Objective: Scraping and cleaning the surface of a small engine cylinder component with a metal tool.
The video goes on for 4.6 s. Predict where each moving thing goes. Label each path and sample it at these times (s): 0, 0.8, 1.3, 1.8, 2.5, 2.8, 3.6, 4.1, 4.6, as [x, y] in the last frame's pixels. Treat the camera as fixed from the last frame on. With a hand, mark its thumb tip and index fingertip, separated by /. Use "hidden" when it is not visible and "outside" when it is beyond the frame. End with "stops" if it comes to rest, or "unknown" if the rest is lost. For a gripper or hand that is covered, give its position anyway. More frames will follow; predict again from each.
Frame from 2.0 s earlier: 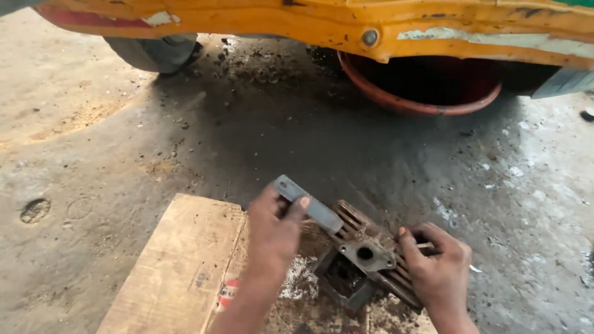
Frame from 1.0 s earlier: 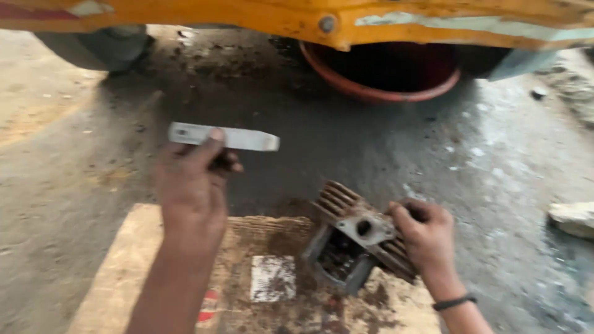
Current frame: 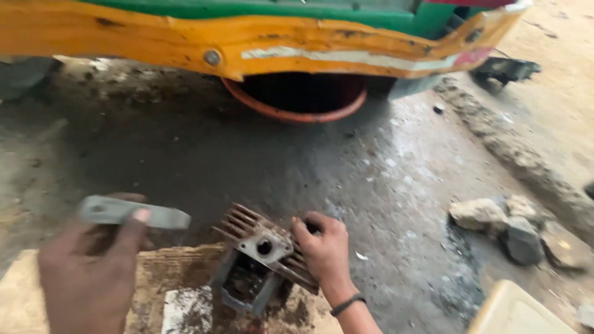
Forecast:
flat metal scraper blade: [135, 213] [166, 228] [79, 191] [188, 195] [189, 298] [173, 263] [202, 252] hidden hidden
finned engine cylinder head: [262, 258] [258, 260] [262, 259] [263, 261] [278, 266] [268, 266] [273, 266] [267, 262] [265, 260]
left hand: [143, 220]/[141, 206] [168, 224]/[167, 205] [95, 188]/[103, 175] [186, 200]/[200, 200] [194, 298]/[196, 282] [180, 255]/[187, 248] [213, 250]/[225, 234] [213, 254]/[231, 247] [199, 268]/[201, 264]
right hand: [296, 223]/[302, 229] [298, 233]/[299, 236] [297, 229]/[300, 233] [294, 233]/[298, 232] [281, 203]/[287, 216] [281, 201]/[296, 201] [304, 178]/[308, 190] [310, 181]/[313, 192] [318, 181]/[322, 191]

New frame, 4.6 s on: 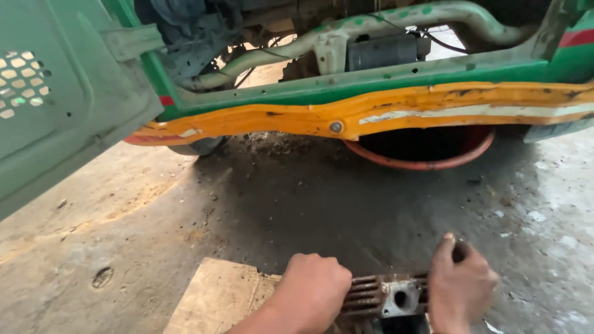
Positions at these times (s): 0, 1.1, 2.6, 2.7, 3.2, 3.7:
finned engine cylinder head: [390, 306] [399, 299] [410, 294] [408, 291] stops
left hand: [335, 299]/[336, 296] [338, 313]/[339, 288] [346, 302]/[351, 279] [350, 299]/[356, 277] [342, 310]/[338, 286] [352, 302]/[350, 276]
right hand: [446, 236]/[452, 246] [413, 238]/[426, 243] [412, 234]/[417, 240] [412, 234]/[417, 239] [412, 234]/[417, 241] [411, 234]/[417, 245]

